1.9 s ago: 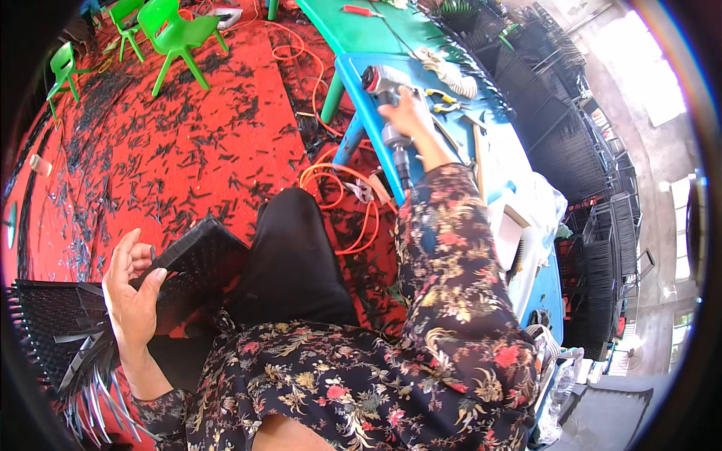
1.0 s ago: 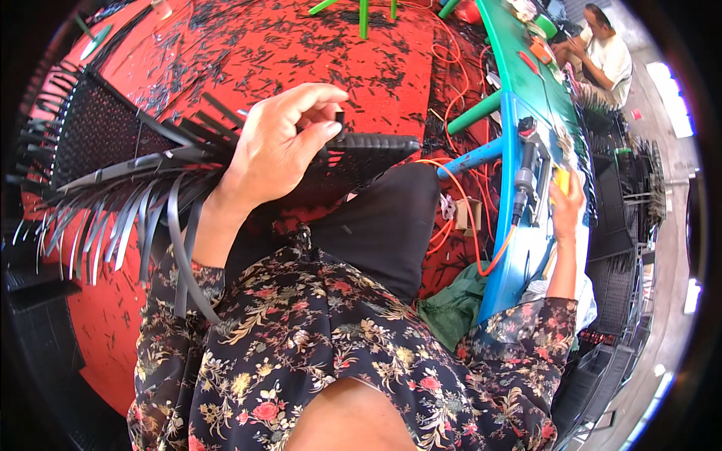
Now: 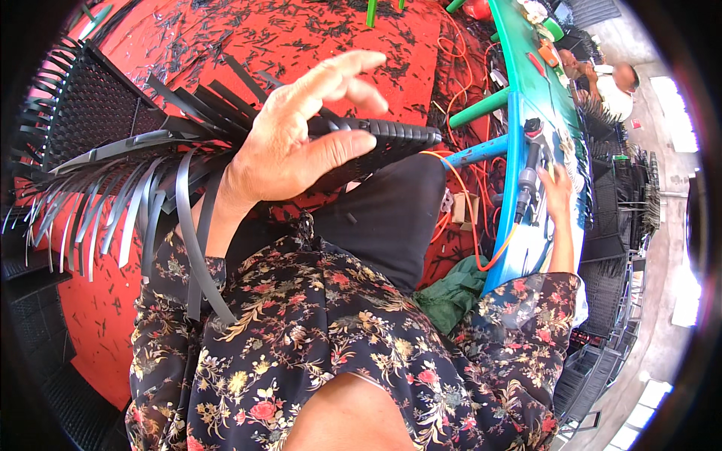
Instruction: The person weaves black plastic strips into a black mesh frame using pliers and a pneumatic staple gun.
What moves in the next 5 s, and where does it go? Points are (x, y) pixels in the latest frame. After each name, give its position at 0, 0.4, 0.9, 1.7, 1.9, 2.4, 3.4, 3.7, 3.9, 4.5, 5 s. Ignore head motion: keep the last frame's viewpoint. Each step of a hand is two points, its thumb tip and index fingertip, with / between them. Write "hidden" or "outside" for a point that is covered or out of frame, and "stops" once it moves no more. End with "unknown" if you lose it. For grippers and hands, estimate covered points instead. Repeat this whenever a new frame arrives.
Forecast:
yellow-handled cutting pliers: (522, 144) (529, 166) (543, 228) stops
left hand: (370, 147)/(377, 57) (344, 107)/(355, 35) (341, 71)/(324, 21) (354, 144)/(353, 128) (355, 148)/(354, 130) (352, 146)/(351, 125) (346, 136)/(366, 116) (341, 133)/(362, 115) (341, 133)/(366, 118) (341, 142)/(367, 123) (337, 135)/(360, 121)
right hand: (537, 169)/(552, 163) (454, 127)/(465, 104) (375, 132)/(384, 119) (408, 108)/(415, 141) (405, 119)/(419, 157) (371, 38)/(392, 63) (369, 102)/(349, 100) (363, 90)/(350, 98) (365, 95)/(349, 94) (347, 115)/(344, 119) (357, 169)/(362, 145)

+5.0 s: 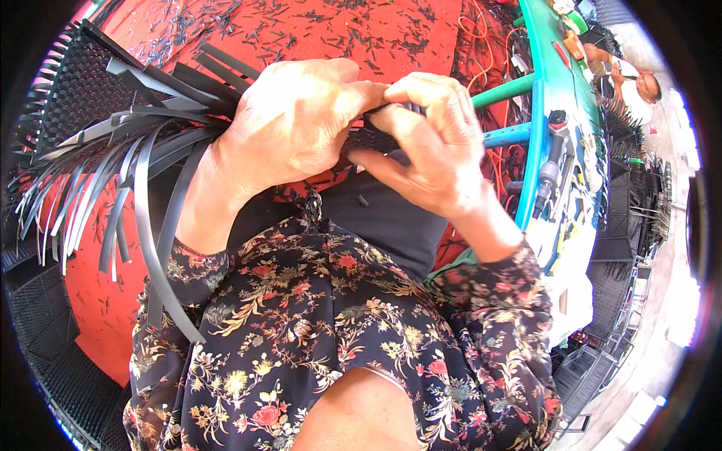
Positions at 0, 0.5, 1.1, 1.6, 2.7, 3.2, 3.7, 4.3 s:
pneumatic staple gun: (555, 154) (555, 154) (555, 154) (555, 154) (555, 153) (575, 118) (505, 145) (499, 158)
black woven mesh frame: (209, 130) (201, 138) (219, 144) (214, 140) (204, 139) (220, 135) (216, 141) (225, 140)
left hand: (350, 108)/(376, 95) (350, 118)/(377, 97) (358, 134)/(361, 104) (358, 135)/(360, 101) (341, 125)/(342, 101) (358, 104)/(355, 90) (355, 98)/(364, 80) (364, 105)/(380, 88)
right hand: (371, 148)/(378, 121) (402, 145)/(418, 149) (388, 71)/(406, 61) (352, 82)/(358, 78) (542, 154)/(545, 163) (570, 152)/(553, 122) (492, 221)/(486, 217) (492, 212)/(476, 190)

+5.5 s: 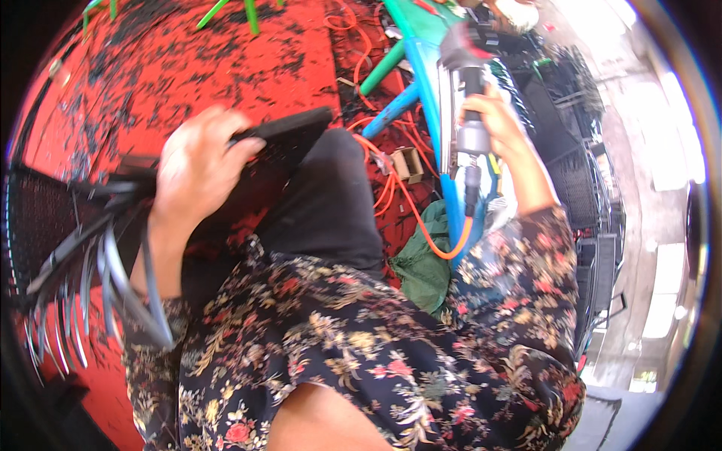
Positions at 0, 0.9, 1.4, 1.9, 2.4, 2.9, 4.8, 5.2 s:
yellow-handled cutting pliers: hidden (510, 186) (530, 163) (296, 145) (254, 157) (506, 136) hidden hidden
black woven mesh frame: (158, 209) (150, 222) (117, 259) (118, 256) (149, 235) (192, 224) (148, 105) (74, 171)
left hand: (254, 145)/(241, 127) (176, 185)/(163, 119) (195, 153)/(198, 132) (197, 148)/(196, 148) (190, 155)/(191, 153) (225, 228)/(215, 165) (205, 5)/outside (180, 99)/(163, 71)
right hand: (460, 100)/(464, 88) (502, 183)/(516, 154) (522, 173)/(534, 156) (317, 164)/(299, 123) (282, 162)/(276, 130) (508, 126)/(516, 136) (343, 238)/(346, 237) (349, 221)/(351, 220)

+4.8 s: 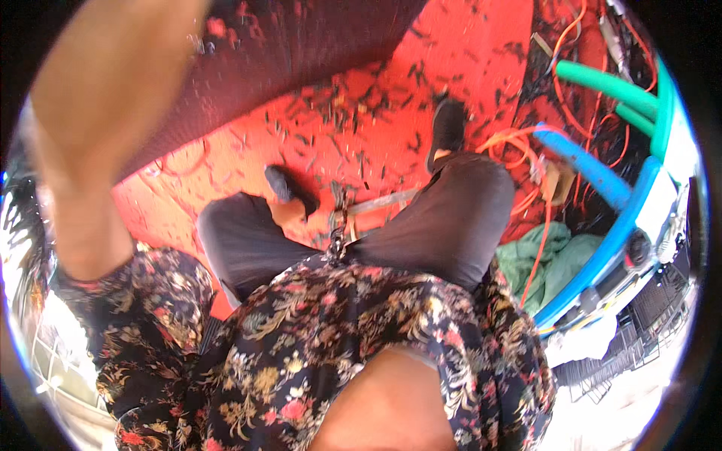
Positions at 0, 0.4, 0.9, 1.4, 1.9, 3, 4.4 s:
black woven mesh frame: (248, 68) (155, 138) (179, 107) (177, 101) (170, 129) (168, 144) (165, 132)
left hand: outside (298, 56)/(269, 22) (274, 2)/outside unknown
right hand: (447, 183)/(451, 183) (461, 169)/(463, 169) (530, 125)/(531, 120) outside outside outside outside

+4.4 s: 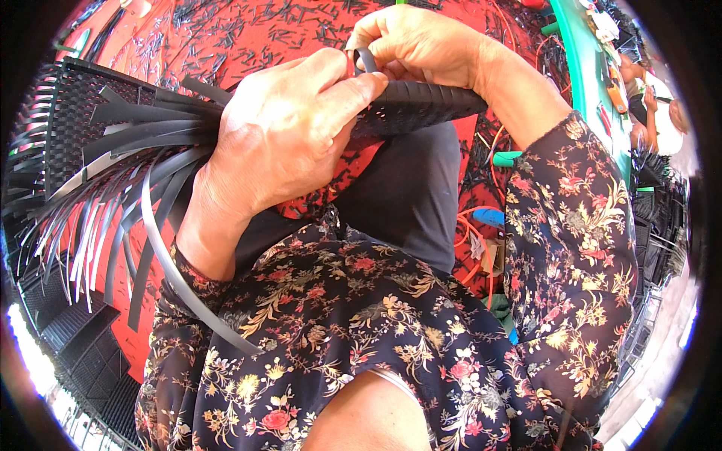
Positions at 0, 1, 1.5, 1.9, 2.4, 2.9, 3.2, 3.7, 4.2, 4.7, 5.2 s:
pneumatic staple gun: (571, 283) (571, 283) (571, 283) (571, 283) (571, 283) (571, 283) (571, 283) (562, 285) (595, 261) (554, 207) (545, 199)
black woven mesh frame: (203, 135) (205, 121) (210, 128) (213, 133) (221, 128) (228, 128) (307, 135) (229, 127) (234, 130) (246, 136) (245, 141)
left hand: (342, 111)/(379, 75) (352, 85)/(380, 62) (353, 94)/(368, 67) (375, 103)/(355, 81) (374, 96)/(357, 71) (348, 90)/(358, 63) (312, 69)/(331, 51) (337, 80)/(338, 65) (365, 81)/(368, 65) (413, 89)/(412, 79) (410, 91)/(417, 77)
right hand: (359, 64)/(349, 63) (383, 99)/(390, 88) (402, 129)/(417, 128) (394, 23)/(402, 29) (349, 39)/(361, 36) (332, 64)/(339, 57) (462, 52)/(477, 38) (550, 281)/(565, 278) (572, 282)/(579, 239) (537, 268)/(524, 211) (528, 250)/(517, 225)

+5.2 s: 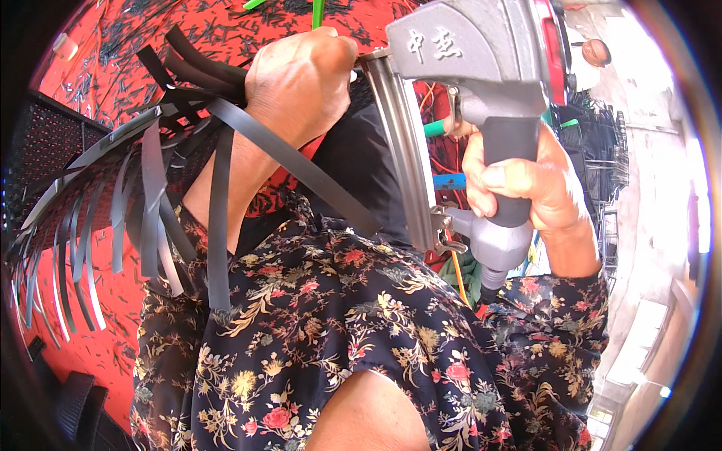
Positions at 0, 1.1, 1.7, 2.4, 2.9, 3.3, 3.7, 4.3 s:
pneumatic staple gun: (491, 113) (539, 172) (528, 202) stops
yellow-handled cutting pliers: (558, 263) (558, 263) (558, 263) (556, 158) (355, 37) (495, 63) hidden hidden
black woven mesh frame: (186, 147) (244, 132) (192, 109) (141, 134) (139, 132) (135, 135) (137, 148) (154, 142)
left hand: (339, 69)/(344, 54) (305, 55)/(300, 43) (183, 48)/(192, 19) (258, 23)/(251, 35) (284, 25)/(257, 48) (294, 91)/(305, 39) (243, 26)/outside (280, 4)/outside
right hand: (486, 171)/(467, 157) (522, 178)/(533, 166) (523, 251)/(546, 248) (540, 167)/(550, 148) (365, 75)/(380, 36) (471, 80)/(473, 68) (537, 198)/(551, 203) (294, 52)/(302, 4)

